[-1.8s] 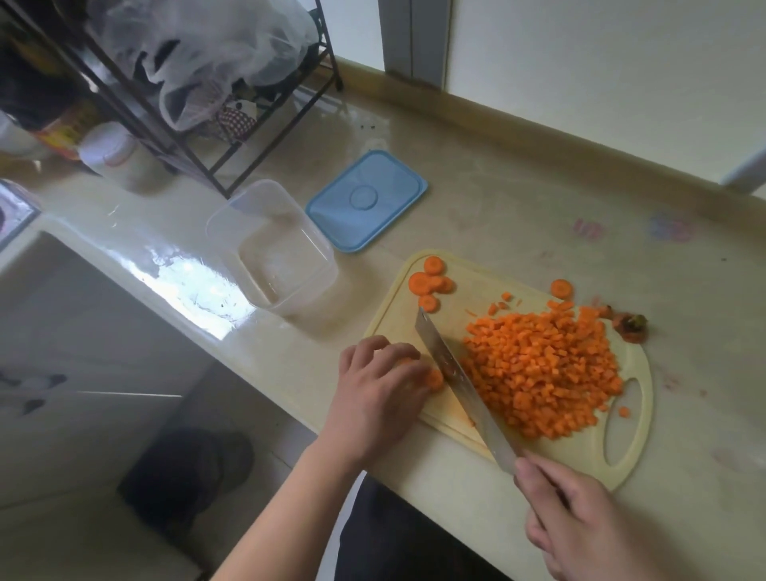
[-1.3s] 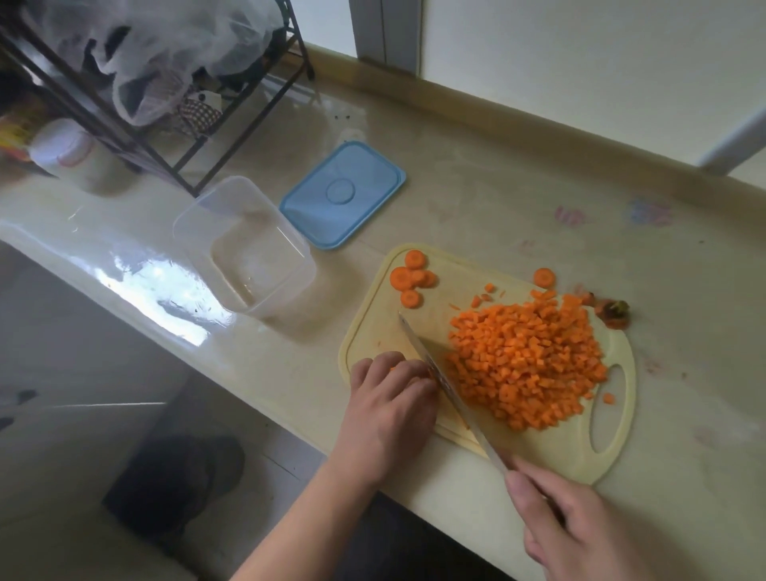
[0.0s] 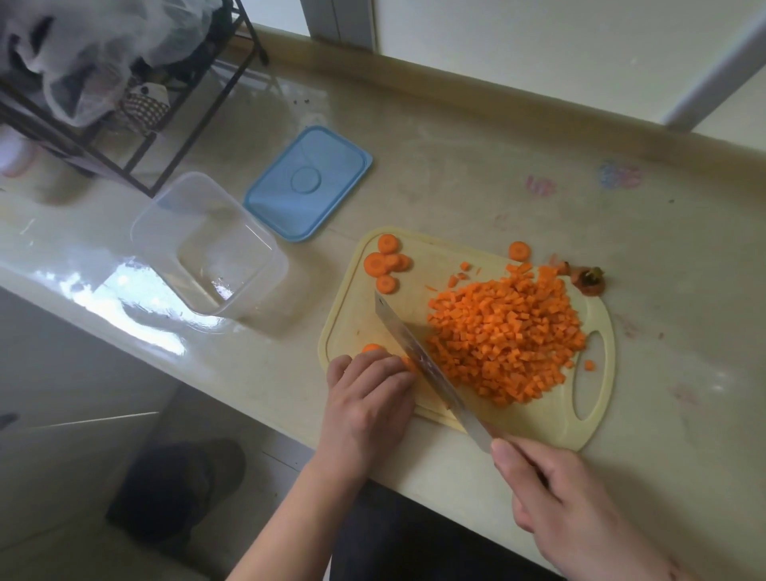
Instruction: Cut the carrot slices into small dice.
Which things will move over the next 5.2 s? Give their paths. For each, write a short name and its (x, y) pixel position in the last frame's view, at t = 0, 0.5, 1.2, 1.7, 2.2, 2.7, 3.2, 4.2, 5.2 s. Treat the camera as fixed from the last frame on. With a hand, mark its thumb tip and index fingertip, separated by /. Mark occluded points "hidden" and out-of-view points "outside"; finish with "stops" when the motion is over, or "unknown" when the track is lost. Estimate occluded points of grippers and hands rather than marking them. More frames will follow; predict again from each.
steel cleaver: (440, 383) (431, 385) (508, 366) (514, 379) (512, 384) (508, 379) (460, 387) (461, 391) (442, 364)
left hand: (407, 372)/(407, 374) (408, 373)/(407, 377) (399, 366)/(424, 361) (412, 355)/(420, 355) (410, 360)/(423, 353) (414, 368)/(424, 349) (413, 366)/(411, 350) (418, 372)/(421, 364) (417, 370)/(415, 370)
right hand: (499, 446)/(490, 487) (484, 442)/(473, 479) (578, 421)/(554, 468) (617, 482)/(539, 477) (598, 472)/(526, 453) (612, 467)/(531, 465) (512, 446)/(491, 459) (517, 452)/(483, 427) (491, 416)/(483, 456)

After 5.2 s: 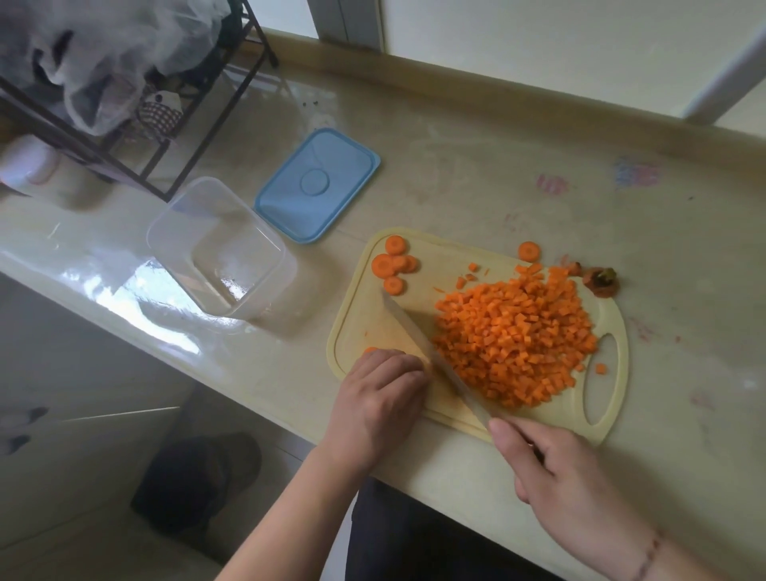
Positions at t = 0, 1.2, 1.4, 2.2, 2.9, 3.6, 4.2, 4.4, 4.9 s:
steel cleaver: (445, 368) (471, 373) (475, 373) (427, 344) (440, 389) (431, 369) (428, 376) (441, 394) (426, 383)
large round carrot slice: (383, 266) (383, 266) (384, 263) (379, 351) hidden hidden hidden (407, 367) (403, 368)
left hand: (424, 372)/(422, 372) (394, 321)/(382, 307) (380, 275)/(388, 239) (391, 360)/(374, 337) (415, 376)/(418, 370) (408, 375)/(417, 369) (410, 376)/(413, 371) stops
right hand: (495, 420)/(485, 461) (534, 437)/(510, 463) (533, 451)/(517, 480) (479, 387)/(463, 423) (502, 452)/(472, 411) (491, 422)/(476, 459) (483, 431)/(487, 467) (501, 445)/(481, 475) (473, 431)/(463, 463)

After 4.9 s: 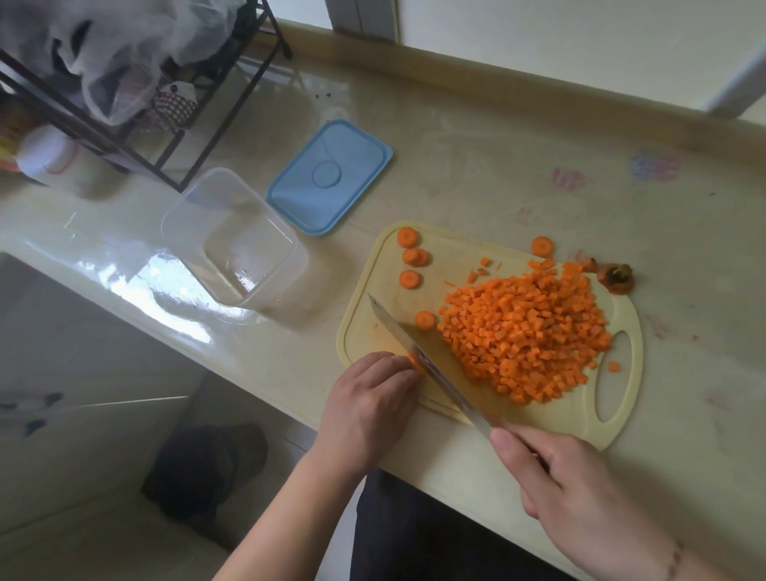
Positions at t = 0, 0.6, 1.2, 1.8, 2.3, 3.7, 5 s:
steel cleaver: (437, 376) (421, 369) (454, 452) (471, 477) (533, 486) (459, 384) (442, 387)
large round carrot slice: (413, 362) (410, 380) (406, 401) (415, 358) (418, 363) (422, 351) hidden
left hand: (415, 372)/(418, 369) (415, 378)/(420, 373) (411, 401)/(411, 380) (412, 356)/(412, 339) (413, 374)/(422, 346) (424, 362)/(426, 354) (414, 369)/(415, 364)
right hand: (484, 424)/(473, 456) (468, 428)/(467, 453) (509, 504)/(502, 451) (553, 538)/(535, 473) (628, 555)/(591, 470) (524, 455)/(489, 425) (507, 455)/(469, 424)

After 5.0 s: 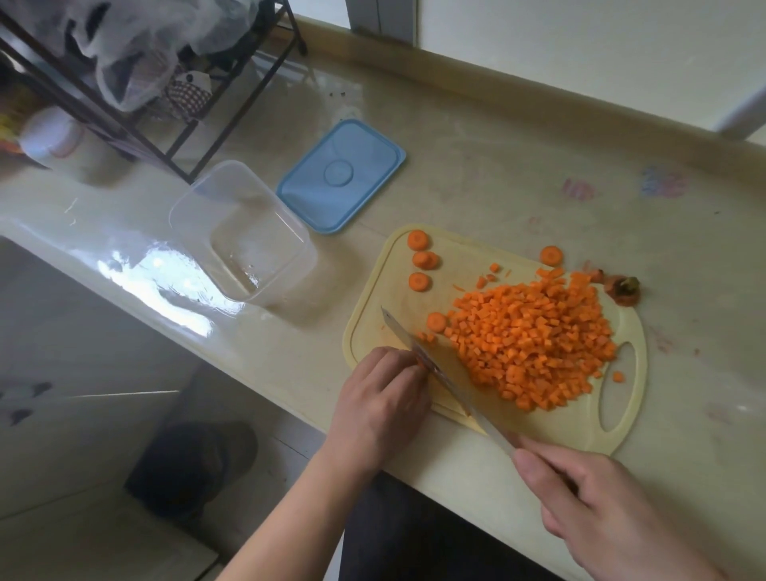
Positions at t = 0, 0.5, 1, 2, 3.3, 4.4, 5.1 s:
steel cleaver: (455, 391) (452, 369) (432, 423) (486, 388) (521, 398) (426, 360) (429, 347)
round carrot slice: (436, 321) (436, 321) (436, 321) (395, 320) (397, 347) hidden (396, 333)
left hand: (421, 372)/(422, 367) (412, 369)/(418, 366) (418, 298)/(438, 282) (393, 329)/(403, 318) (378, 287)/(378, 275) (401, 342)/(404, 340) (395, 346)/(398, 341)
right hand: (521, 461)/(480, 429) (501, 430)/(493, 466) (474, 473)/(469, 515) (530, 450)/(519, 499) (555, 477)/(535, 463) (469, 434)/(448, 395) (467, 402)/(443, 402)

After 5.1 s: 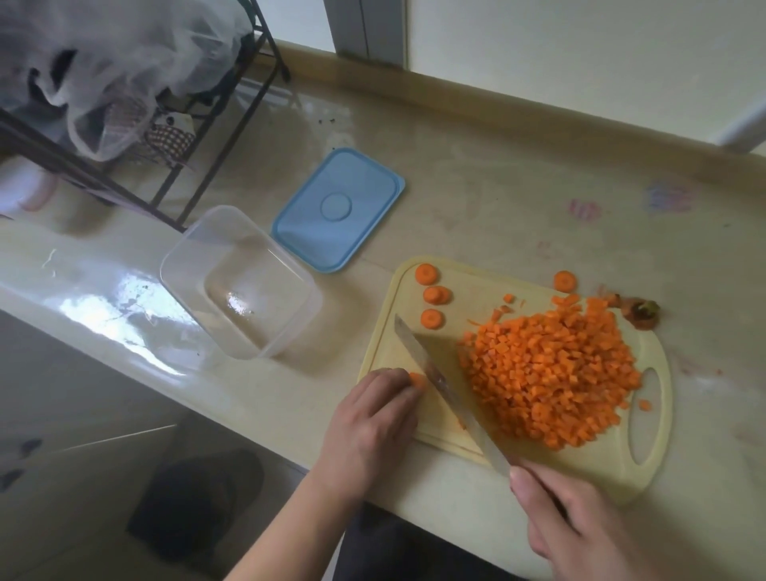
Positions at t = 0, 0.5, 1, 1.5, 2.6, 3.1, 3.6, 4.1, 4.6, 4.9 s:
steel cleaver: (457, 405) (450, 414) (448, 424) (435, 404) (454, 475) (475, 458) (498, 440) (476, 415) (492, 433) (498, 431)
round carrot slice: (415, 381) hidden hidden hidden (419, 419) (417, 382) (434, 391) (451, 400) stops
left hand: (413, 392)/(414, 384) (418, 392)/(423, 382) (406, 385)/(413, 380) (407, 386)/(409, 382) (411, 422)/(419, 410) (419, 381)/(418, 373) (414, 381)/(418, 373) (448, 406)/(447, 394) (451, 404)/(453, 400) (447, 408)/(440, 403)
right hand: (506, 468)/(479, 466) (509, 480)/(474, 462) (509, 489)/(476, 445) (486, 468)/(451, 454) (537, 526)/(519, 485) unknown

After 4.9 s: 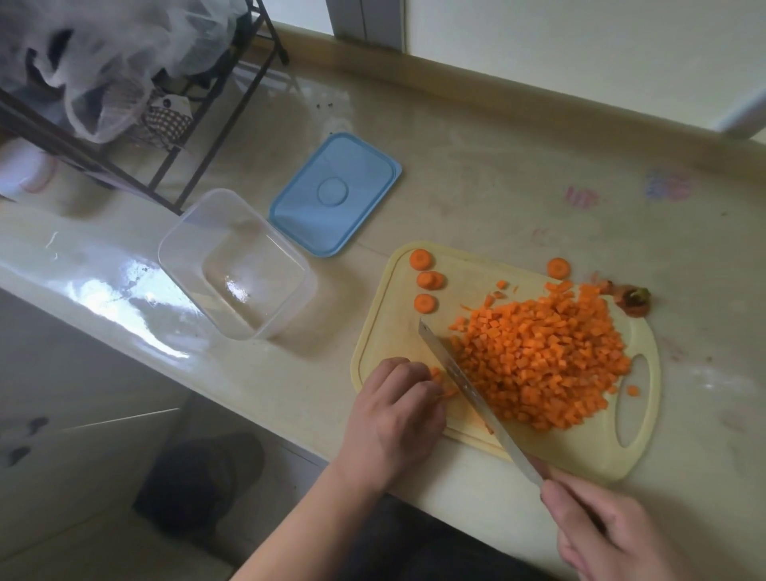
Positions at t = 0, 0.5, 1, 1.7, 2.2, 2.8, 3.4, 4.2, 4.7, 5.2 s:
steel cleaver: (483, 410) (475, 399) (467, 403) (465, 413) (456, 401) (447, 397) (460, 412) (471, 405) (479, 401) (466, 398)
round carrot slice: (442, 381) (435, 375) hidden hidden (421, 383) hidden hidden hidden hidden hidden
small round carrot slice: (426, 279) (426, 279) (426, 279) (426, 279) (426, 279) (426, 279) (426, 279) hidden hidden (386, 357)
small round carrot slice: (438, 280) (438, 280) (438, 280) (438, 280) (438, 280) (438, 280) (438, 280) (424, 339) (414, 377) (439, 373)
left hand: (438, 391)/(432, 385) (438, 395)/(436, 387) (440, 387)/(440, 383) (435, 389)/(435, 387) (420, 397)/(420, 395) (428, 396)/(433, 390) (345, 327)/(357, 323) unknown
right hand: (551, 498)/(523, 450) (537, 479)/(513, 434) (524, 468)/(495, 457) (515, 482)/(492, 453) (511, 466)/(496, 492) (494, 454)/(473, 469) (509, 479)/(519, 536) unknown

